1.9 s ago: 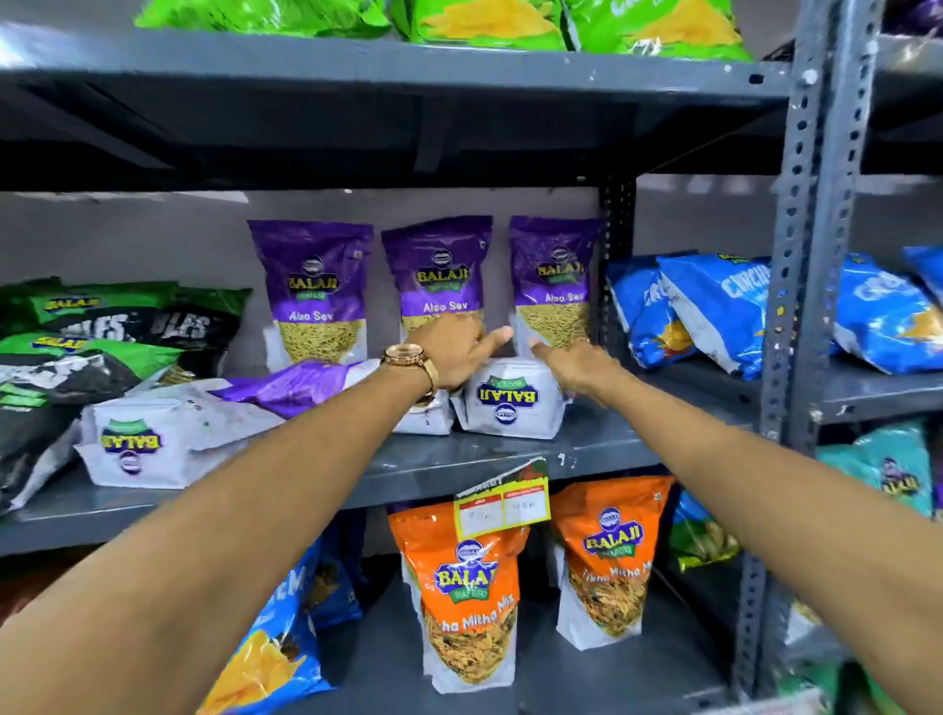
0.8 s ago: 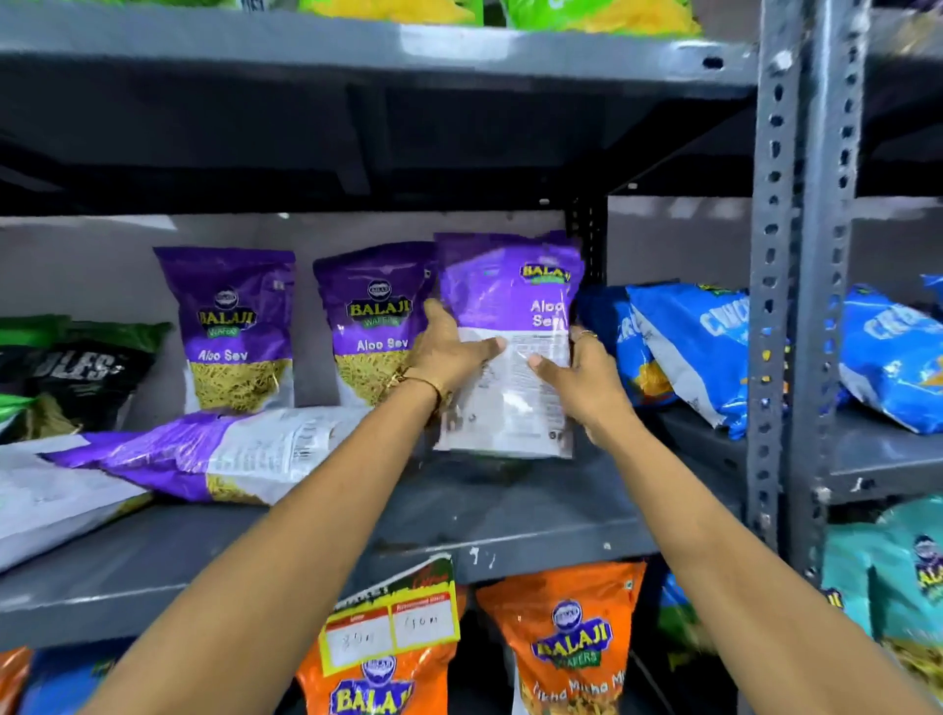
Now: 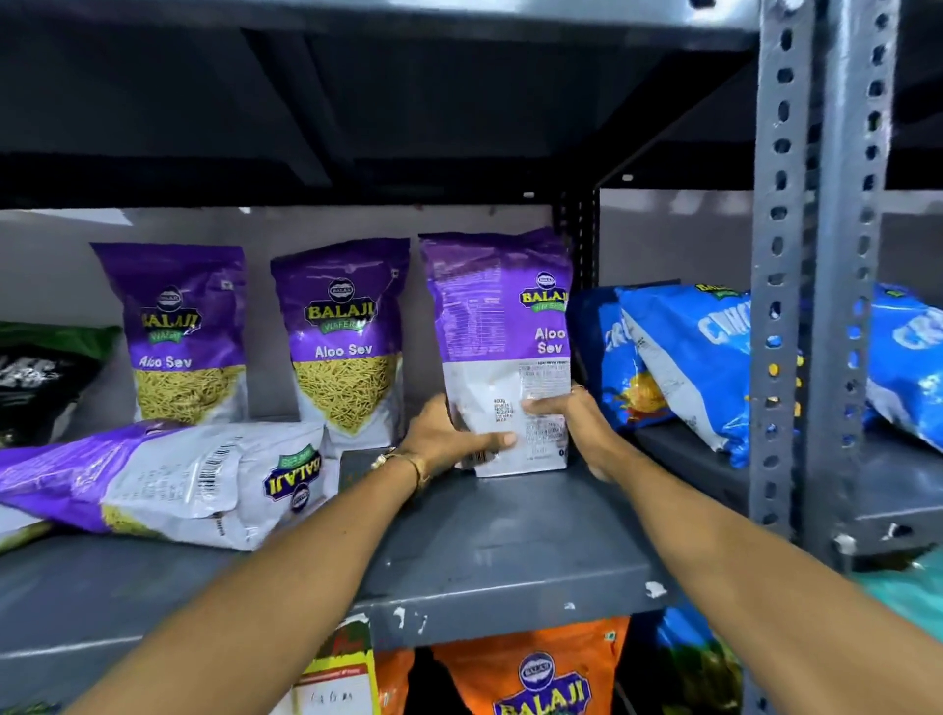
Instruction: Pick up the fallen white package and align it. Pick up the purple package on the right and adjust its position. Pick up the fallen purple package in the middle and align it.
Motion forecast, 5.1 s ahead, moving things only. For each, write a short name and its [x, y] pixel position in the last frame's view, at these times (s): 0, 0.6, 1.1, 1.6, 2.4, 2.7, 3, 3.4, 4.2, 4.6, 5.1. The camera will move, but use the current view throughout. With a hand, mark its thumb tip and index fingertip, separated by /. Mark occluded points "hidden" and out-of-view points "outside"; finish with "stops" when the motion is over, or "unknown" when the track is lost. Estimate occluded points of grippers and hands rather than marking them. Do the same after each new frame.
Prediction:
purple and white Aloo Sev pouch: [502, 354] [511, 355] [508, 347] [509, 346] [538, 346] [544, 345] stops
purple and white Aloo Sev pouch: [165, 481] [165, 481] [165, 481] [165, 481] [165, 481] [165, 481] [165, 481] [211, 478] [301, 309] [343, 360] [347, 363]
left hand: [521, 443]/[491, 421] [474, 374]/[480, 414] [497, 438]/[462, 397] [495, 404]/[464, 406] [534, 487]/[471, 453] [539, 490]/[473, 449] [427, 398]/[381, 376] [183, 444]/[123, 514] [287, 393]/[277, 385] [302, 435]/[296, 403] [272, 400]/[264, 423]
right hand: [525, 413]/[513, 396] [572, 352]/[551, 397] [551, 349]/[526, 374] [540, 381]/[540, 404] [582, 409]/[579, 419] [587, 417]/[583, 417] [477, 367]/[463, 327] [206, 381]/[259, 406] [296, 317]/[331, 326] [320, 377]/[371, 380] [377, 353]/[365, 404]

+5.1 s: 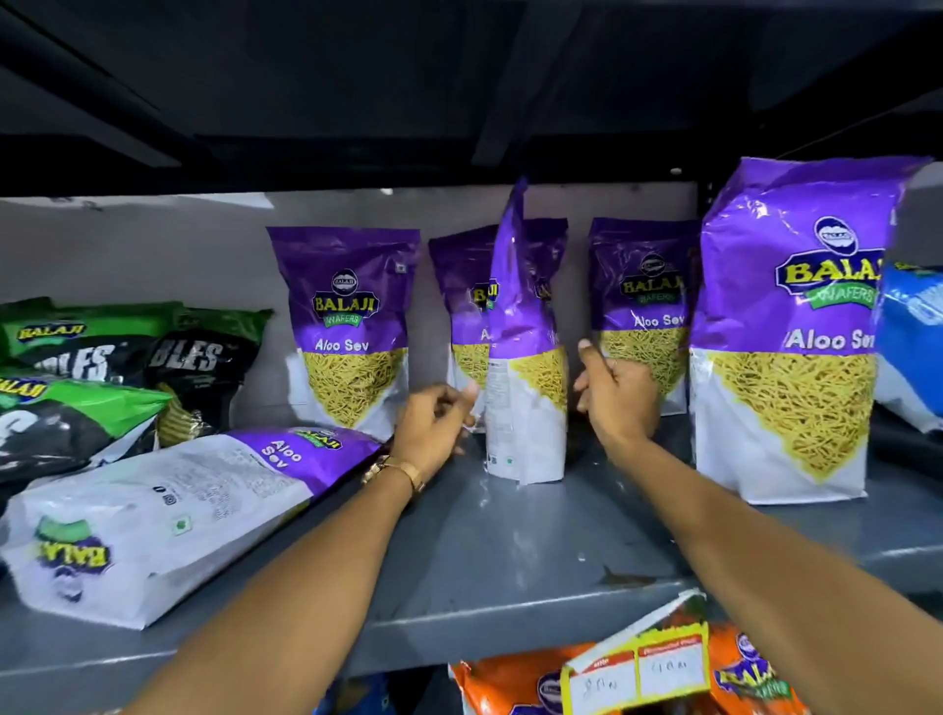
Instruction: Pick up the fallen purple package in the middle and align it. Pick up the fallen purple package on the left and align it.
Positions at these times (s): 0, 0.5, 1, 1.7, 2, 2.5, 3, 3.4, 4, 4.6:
purple and white Aloo Sev pouch: [180, 516] [180, 516] [180, 516] [180, 516] [180, 516] [230, 494] [286, 454] [338, 295] [356, 349] [326, 358]
left hand: [481, 383]/[470, 406] [502, 412]/[479, 395] [470, 412]/[452, 397] [482, 444]/[469, 426] [482, 449]/[459, 419] [209, 447]/[161, 466] [193, 423]/[182, 453] [282, 368]/[250, 348] [316, 449]/[298, 426] [293, 415]/[289, 406]
right hand: [587, 337]/[570, 388] [540, 369]/[546, 378] [529, 383]/[537, 386] [565, 414]/[567, 406] [588, 396]/[612, 371] [228, 429]/[299, 534] [153, 475]/[231, 494] [320, 400]/[332, 361] [334, 391]/[352, 404] [318, 405]/[288, 468]

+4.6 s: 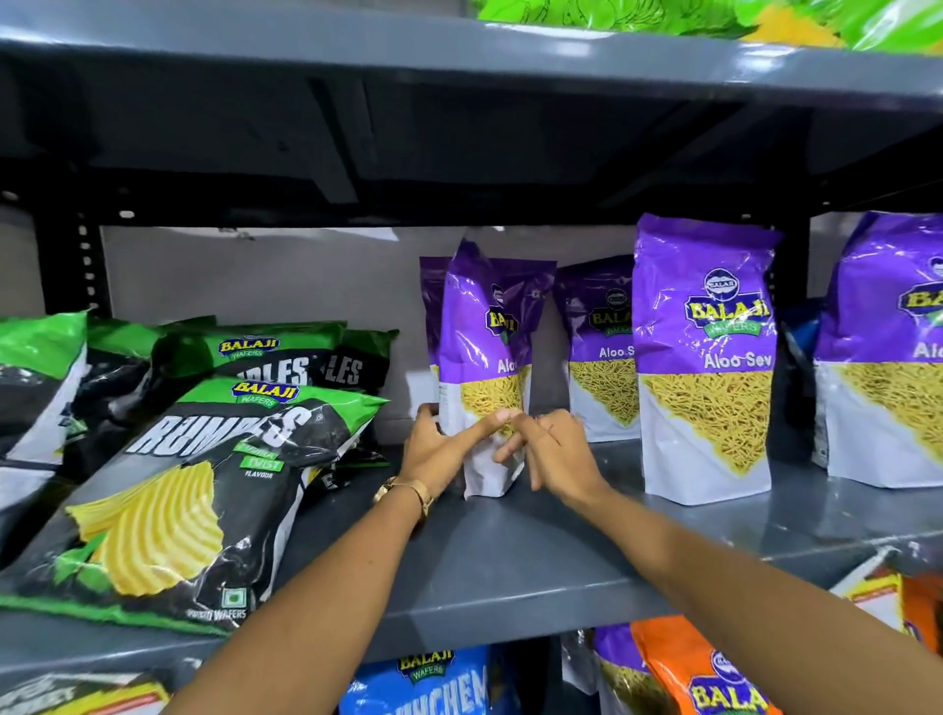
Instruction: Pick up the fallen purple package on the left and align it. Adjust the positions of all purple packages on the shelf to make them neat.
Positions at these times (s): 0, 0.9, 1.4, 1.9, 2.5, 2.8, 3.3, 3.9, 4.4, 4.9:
purple and white Aloo Sev pouch: [485, 370] [489, 362] [495, 369] [493, 368] [481, 366] [492, 368] [506, 368] stops
left hand: [507, 414]/[466, 411] [467, 413]/[441, 425] [468, 440]/[433, 453] [483, 464]/[459, 455] [473, 495]/[422, 448] [480, 511]/[436, 447] [692, 454]/[644, 381] [732, 445]/[625, 434] [750, 446]/[652, 449] [810, 434]/[739, 372]
right hand: [515, 406]/[501, 460] [527, 405]/[527, 436] [550, 452]/[541, 473] [532, 458]/[522, 444] [555, 492]/[542, 472] [566, 496]/[565, 487] [693, 436]/[675, 399] [738, 452]/[717, 419] [757, 453]/[743, 422] [800, 433]/[794, 390]

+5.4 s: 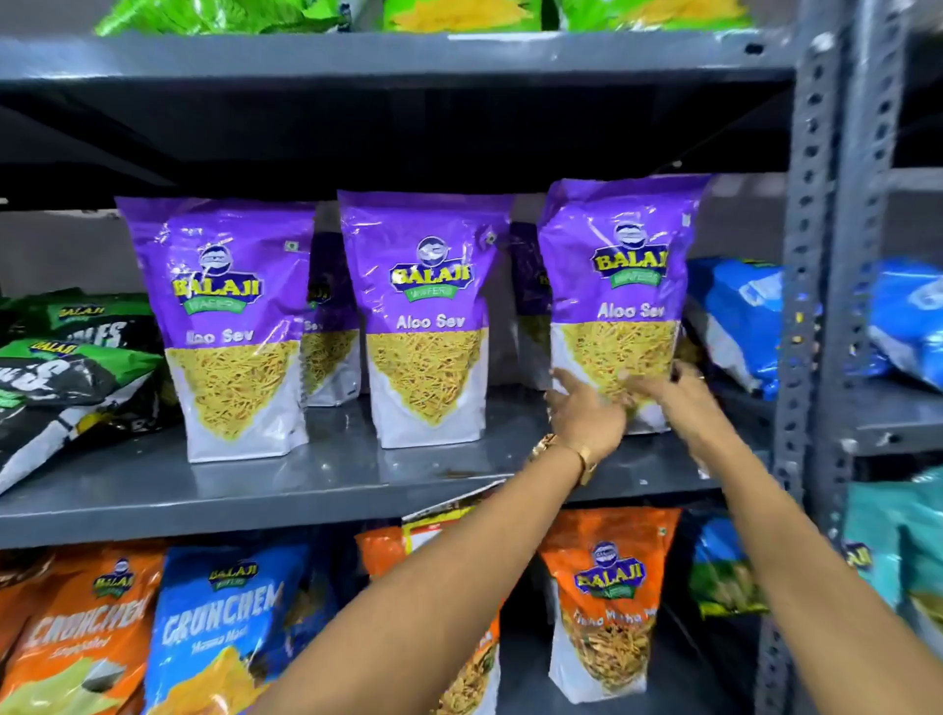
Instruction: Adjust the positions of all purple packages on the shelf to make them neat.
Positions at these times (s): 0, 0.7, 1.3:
left hand: [627, 402]/[552, 371] [606, 409]/[560, 377] [595, 407]/[568, 371]
right hand: [624, 381]/[626, 368] [623, 396]/[644, 368] [654, 383]/[664, 359]

